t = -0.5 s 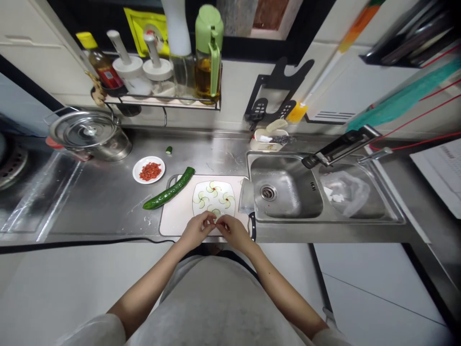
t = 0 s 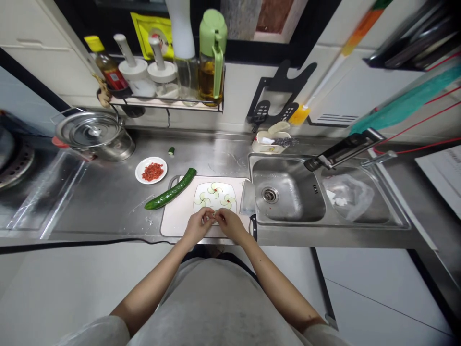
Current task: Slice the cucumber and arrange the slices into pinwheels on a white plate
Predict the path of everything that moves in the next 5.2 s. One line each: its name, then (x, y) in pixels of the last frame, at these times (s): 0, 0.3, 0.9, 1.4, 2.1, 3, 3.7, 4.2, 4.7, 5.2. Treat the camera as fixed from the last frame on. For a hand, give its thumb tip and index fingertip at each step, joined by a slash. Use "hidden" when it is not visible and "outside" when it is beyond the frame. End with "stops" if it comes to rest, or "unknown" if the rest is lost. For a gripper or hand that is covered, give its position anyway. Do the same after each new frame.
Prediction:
small red chili piece: hidden hidden hidden hidden hidden hidden hidden hidden (152, 183) (208, 215)
left hand: (213, 219)/(213, 213) (207, 213)/(208, 209) (210, 212)/(210, 211) (211, 212)/(210, 211) (206, 210)/(206, 210) (147, 183)/(146, 181) (147, 177)/(149, 175) (145, 176)/(145, 176) (163, 182)/(162, 182) (208, 216)/(206, 216)
right hand: (217, 216)/(216, 219) (217, 211)/(217, 215) (217, 210)/(217, 215) (217, 210)/(216, 213) (229, 204)/(228, 206) (261, 201)/(261, 202) (259, 202)/(259, 202) (258, 201)/(258, 201) (255, 201)/(255, 202) (212, 217)/(210, 218)

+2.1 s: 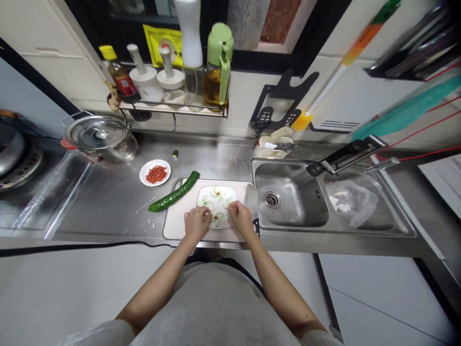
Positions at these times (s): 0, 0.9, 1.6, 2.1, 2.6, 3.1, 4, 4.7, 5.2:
small red chili piece: hidden hidden hidden hidden (156, 185) (211, 218) (206, 203) stops
left hand: (209, 213)/(209, 213) (151, 185)/(150, 183) (151, 179)/(153, 178) (149, 178)/(149, 178) (168, 184)/(166, 185) (211, 219)/(209, 219) (201, 204)/(202, 203) stops
right hand: (232, 207)/(231, 209) (264, 205)/(264, 206) (262, 206)/(262, 206) (260, 206)/(260, 206) (258, 205)/(257, 206) (215, 220)/(213, 221) (210, 204)/(209, 208) (208, 200)/(208, 204) (210, 200)/(210, 201)

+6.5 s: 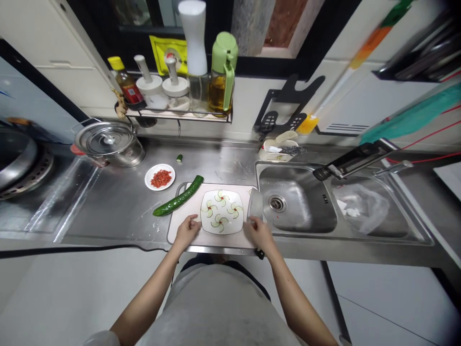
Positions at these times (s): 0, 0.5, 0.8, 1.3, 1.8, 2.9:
white plate with cucumber pinwheels: (222, 211) (222, 212) (222, 212) (226, 222) (226, 225) (223, 226)
small red chili piece: (219, 222) (219, 223) (219, 224) (223, 235) (224, 240) (220, 240)
small red chili piece: (210, 208) (210, 207) (210, 208) (210, 215) (210, 219) (206, 219)
left hand: (201, 222)/(198, 216) (206, 224)/(203, 217) (205, 225)/(203, 217) (204, 237)/(200, 226) (204, 242)/(200, 230) (203, 246)/(197, 231)
right hand: (248, 222)/(248, 219) (242, 225)/(241, 220) (243, 226)/(242, 221) (250, 237)/(252, 233) (252, 240)/(254, 236) (248, 238)/(248, 234)

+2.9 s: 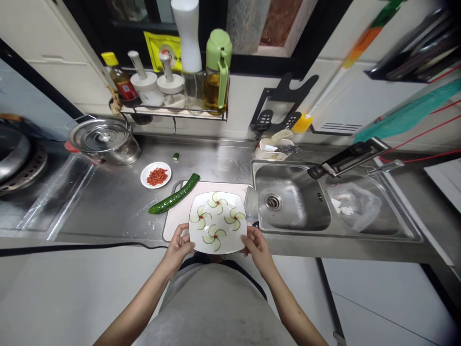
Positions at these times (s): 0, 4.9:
left hand: (197, 243)/(192, 228) (225, 214)/(225, 212)

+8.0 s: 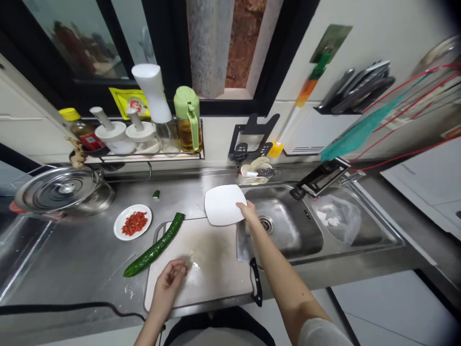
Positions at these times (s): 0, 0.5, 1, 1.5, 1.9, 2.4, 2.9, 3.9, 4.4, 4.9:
empty white square plate: (225, 205) (214, 198) (213, 199) (211, 201) stops
long green cucumber: (157, 249) (157, 249) (157, 249) (157, 249) (157, 249) (157, 249) (157, 249) (157, 246) (171, 264) (173, 266)
black-handled cleaver: (248, 253) (248, 253) (248, 253) (248, 253) (248, 253) (248, 253) (246, 250) (244, 251) (247, 253) (220, 245)
left hand: (185, 267)/(184, 263) (180, 269)/(178, 266) (182, 266)/(182, 264) (181, 267)/(181, 265) (182, 272)/(181, 270) (191, 267)/(190, 264) (177, 252)/(176, 246) (175, 244)/(175, 228) (187, 268)/(191, 250) (194, 270)/(196, 253)
right hand: (237, 204)/(238, 201) (225, 198)/(225, 195) (223, 199)/(227, 196) (222, 201)/(229, 200) (221, 202)/(229, 201) (241, 213)/(244, 214) (248, 265)/(253, 260) (247, 262)/(253, 257) (249, 265)/(252, 258) (231, 263)/(231, 262)

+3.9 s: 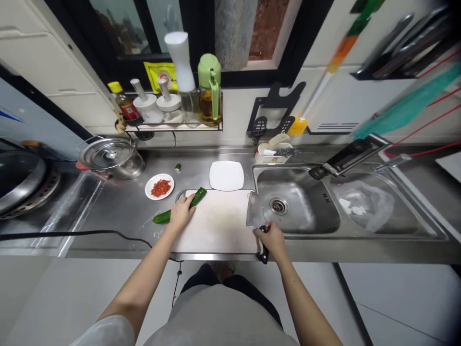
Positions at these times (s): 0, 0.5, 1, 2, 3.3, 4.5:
long green cucumber: (180, 209) (191, 222) (193, 224) (193, 227) stops
black-handled cleaver: (256, 219) (259, 219) (234, 210) (229, 211) (226, 218) (226, 214)
left hand: (195, 206)/(195, 194) (204, 225)/(209, 213) (210, 227)/(213, 215) (218, 225)/(222, 217) stops
right hand: (258, 229)/(264, 227) (260, 230)/(263, 225) (243, 226)/(243, 226) (237, 224)/(239, 225) (237, 240)/(235, 239) (236, 237)/(233, 236)

